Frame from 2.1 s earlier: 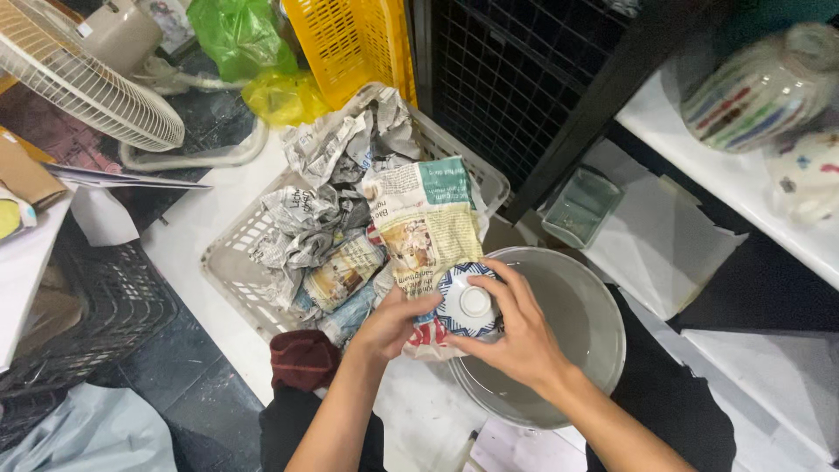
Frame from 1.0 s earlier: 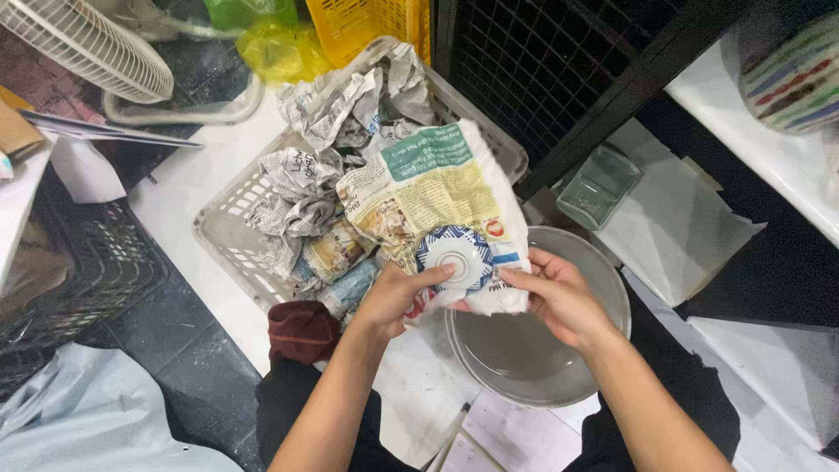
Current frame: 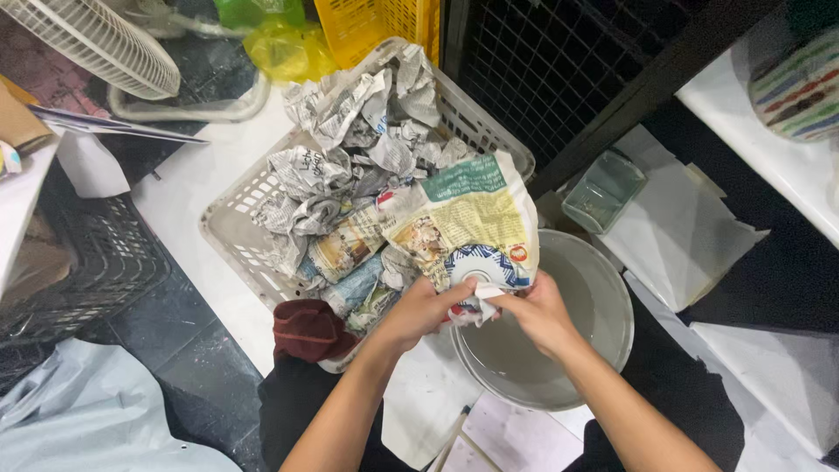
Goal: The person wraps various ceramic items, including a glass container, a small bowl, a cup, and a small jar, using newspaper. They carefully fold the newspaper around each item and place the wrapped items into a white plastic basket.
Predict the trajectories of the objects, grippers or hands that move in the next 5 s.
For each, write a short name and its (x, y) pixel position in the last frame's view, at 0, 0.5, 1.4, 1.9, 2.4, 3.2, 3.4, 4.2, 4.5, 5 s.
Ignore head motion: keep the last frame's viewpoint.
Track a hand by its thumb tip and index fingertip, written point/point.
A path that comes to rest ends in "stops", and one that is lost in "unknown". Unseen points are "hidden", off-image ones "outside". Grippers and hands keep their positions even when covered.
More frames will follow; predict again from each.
blue and white patterned ceramic bowl: (478, 270) (508, 254) (484, 261) (473, 264) (480, 264) (492, 258) (492, 259) (498, 259) (492, 263) (482, 262)
green and yellow newspaper sheet: (468, 226) (497, 207) (486, 217) (470, 219) (479, 214) (474, 207) (476, 207) (476, 220) (457, 217) (449, 227)
left hand: (473, 284)/(484, 286) (441, 282)/(469, 255) (479, 287)/(479, 273) (478, 288)/(477, 265) (478, 284)/(477, 261) (475, 279)/(477, 257) (470, 278)/(467, 250) (464, 282)/(465, 253) (476, 291)/(477, 254) (491, 303)/(489, 266)
right hand: (487, 294)/(486, 278) (518, 266)/(514, 249) (498, 285)/(491, 273) (490, 275)/(488, 284) (472, 305)/(482, 265) (492, 283)/(482, 283) (489, 283)/(481, 281) (497, 285)/(487, 282) (489, 288)/(487, 276) (503, 276)/(498, 268)

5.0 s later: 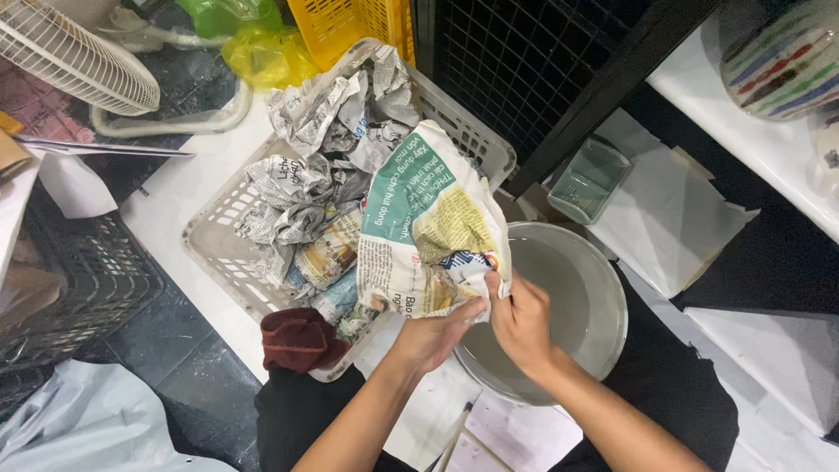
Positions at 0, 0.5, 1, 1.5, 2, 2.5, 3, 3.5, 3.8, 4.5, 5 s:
green and yellow newspaper sheet: (433, 229) (445, 234) (432, 245) (448, 245) (477, 279) (478, 355) (485, 334) (472, 345) (476, 304) (483, 303) (469, 338)
left hand: (479, 305)/(476, 267) (487, 318)/(489, 270) (471, 309)/(464, 265) (465, 307)/(457, 253) (468, 323)/(477, 283) (444, 383)/(450, 353) (442, 382)/(442, 335) (439, 390)/(443, 359) (460, 367)/(477, 338) (487, 324)/(495, 290) (475, 299)/(482, 277)
right hand: (489, 276)/(484, 268) (487, 272)/(480, 248) (470, 295)/(476, 245) (451, 331)/(467, 257) (496, 307)/(515, 232) (521, 357)/(489, 269) (553, 311)/(534, 265) (534, 298)/(519, 282) (526, 323)/(500, 258) (479, 295)/(472, 276) (460, 329)/(442, 305)

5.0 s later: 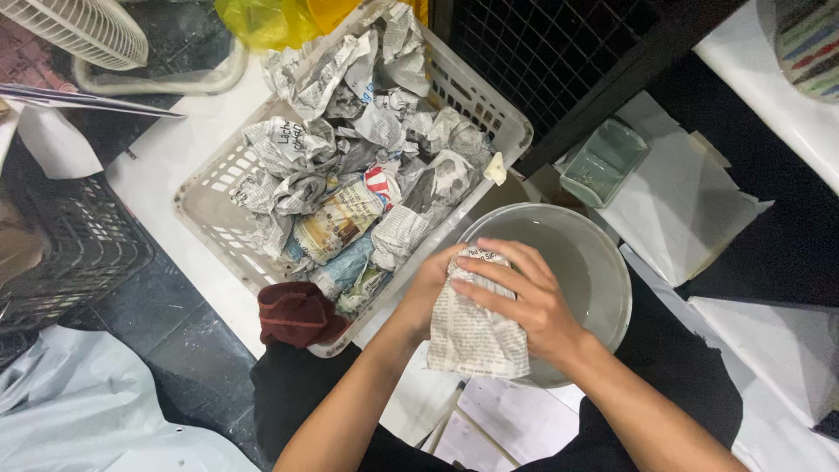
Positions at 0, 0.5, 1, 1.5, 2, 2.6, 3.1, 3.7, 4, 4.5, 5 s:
green and yellow newspaper sheet: (477, 319) (453, 314) (487, 254) (486, 274) (481, 276) (461, 220) (440, 136) (448, 160) (450, 161) hidden hidden
white newspaper sheet with blue print: (380, 127) (380, 127) (380, 127) (380, 127) (380, 127) (380, 127) (380, 127) (380, 127) (380, 127) (366, 130) (411, 150)
left hand: (483, 279)/(491, 256) (463, 270)/(479, 257) (456, 271)/(473, 246) (467, 268)/(486, 264) (473, 253)/(479, 231) (441, 215)/(436, 190) (428, 133)/(442, 109) (431, 162)/(448, 150) (427, 171)/(444, 147) (367, 163)/(353, 143) (367, 149)/(371, 144)
right hand: (469, 309)/(453, 283) (474, 311)/(453, 297) (489, 265)/(486, 252) (516, 262)/(487, 234) (500, 268)/(486, 255) (467, 212)/(464, 192) (470, 142)/(459, 135) (469, 171)/(466, 169) (463, 170)/(465, 166) (379, 151)/(382, 122) (442, 145)/(426, 134)

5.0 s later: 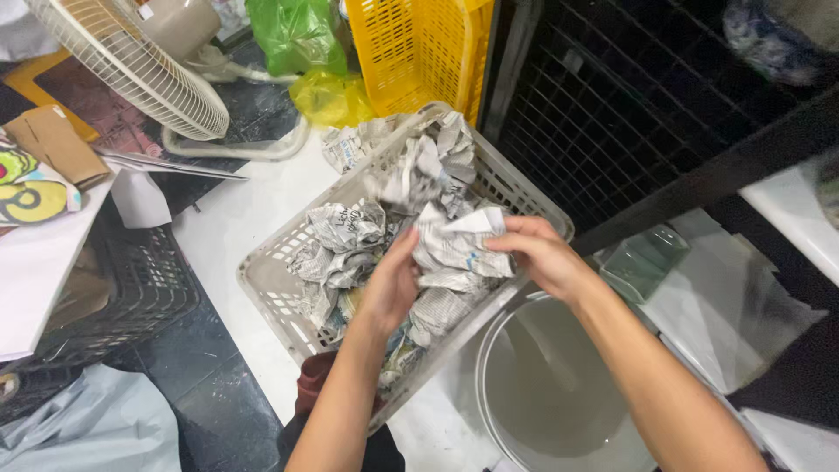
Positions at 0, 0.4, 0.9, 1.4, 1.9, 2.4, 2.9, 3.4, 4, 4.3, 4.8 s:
white newspaper sheet with blue print: (459, 245) (481, 282) (538, 363) (604, 347) (640, 377) (634, 409) (698, 453) outside outside outside outside
left hand: (415, 237)/(416, 226) (444, 299)/(441, 272) (537, 401)/(518, 333) (513, 374)/(490, 355) (551, 437)/(554, 418) (557, 455)/(567, 419) outside/(641, 469) outside outside outside outside
right hand: (487, 240)/(470, 226) (526, 268)/(535, 239) (546, 386)/(564, 343) (686, 342)/(683, 327) (729, 372)/(758, 335) (704, 383)/(692, 366) (742, 453)/(716, 396) outside outside outside outside

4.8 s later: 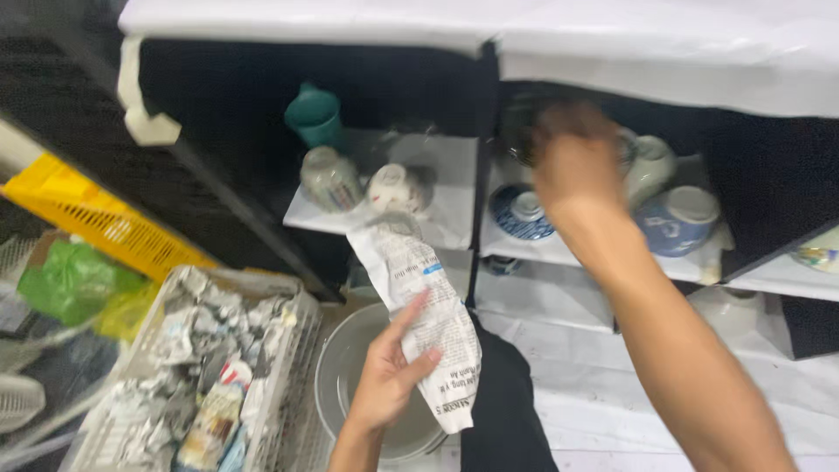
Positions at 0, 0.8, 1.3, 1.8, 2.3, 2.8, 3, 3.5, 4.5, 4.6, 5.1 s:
white newspaper sheet with blue print: (422, 315) (277, 356) (271, 367) (266, 372) (265, 361) (286, 365) (288, 368) (293, 353) (310, 324) (306, 325) (289, 354)
dark green striped ceramic bowl: (527, 125) (282, 391) (273, 406) (262, 401) (262, 397) (286, 396) (289, 396) (295, 387) (305, 361) (302, 363) (292, 393)
left hand: (440, 358)/(426, 295) (292, 398)/(303, 374) (291, 404)/(291, 379) (278, 400)/(278, 380) (282, 395)/(283, 378) (302, 399)/(304, 379) (308, 399)/(310, 377) (290, 420)/(298, 372) (302, 407)/(309, 385) (308, 416)/(307, 380) (331, 407)/(321, 386)
right hand: (544, 139)/(546, 125) (309, 412)/(288, 388) (301, 399)/(308, 332) (330, 393)/(325, 383) (327, 393)/(319, 383) (327, 402)/(323, 371) (321, 405)/(320, 394) (320, 384)/(323, 382) (330, 361)/(333, 356) (330, 362)/(331, 360) (322, 392)/(326, 388)

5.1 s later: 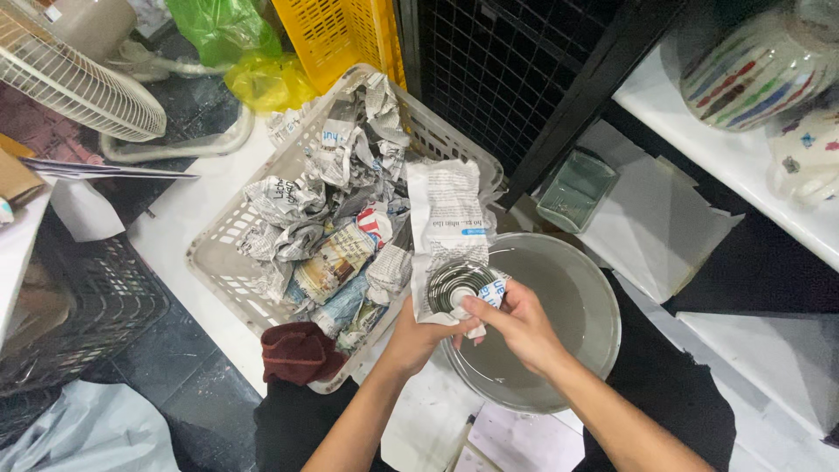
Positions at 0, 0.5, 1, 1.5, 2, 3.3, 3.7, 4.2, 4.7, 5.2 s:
white newspaper sheet with blue print: (450, 236) (472, 264) (468, 276) (461, 278) (461, 288) (460, 286) (473, 280) (473, 294) (468, 312) (468, 323)
left hand: (474, 323)/(467, 291) (457, 314)/(429, 256) (457, 297)/(457, 282) (454, 298)/(461, 293) (456, 308)/(454, 302) (434, 287)/(445, 293) (473, 323)/(469, 293) (468, 310)/(460, 278) (465, 315)/(451, 277) (453, 301)/(464, 295)
right hand: (471, 300)/(468, 295) (481, 294)/(482, 258) (481, 299)/(479, 264) (481, 297)/(472, 274) (475, 309)/(470, 310) (458, 350)/(458, 293) (476, 308)/(471, 300) (476, 303)/(475, 303) (482, 302)/(472, 283) (473, 314)/(468, 298)

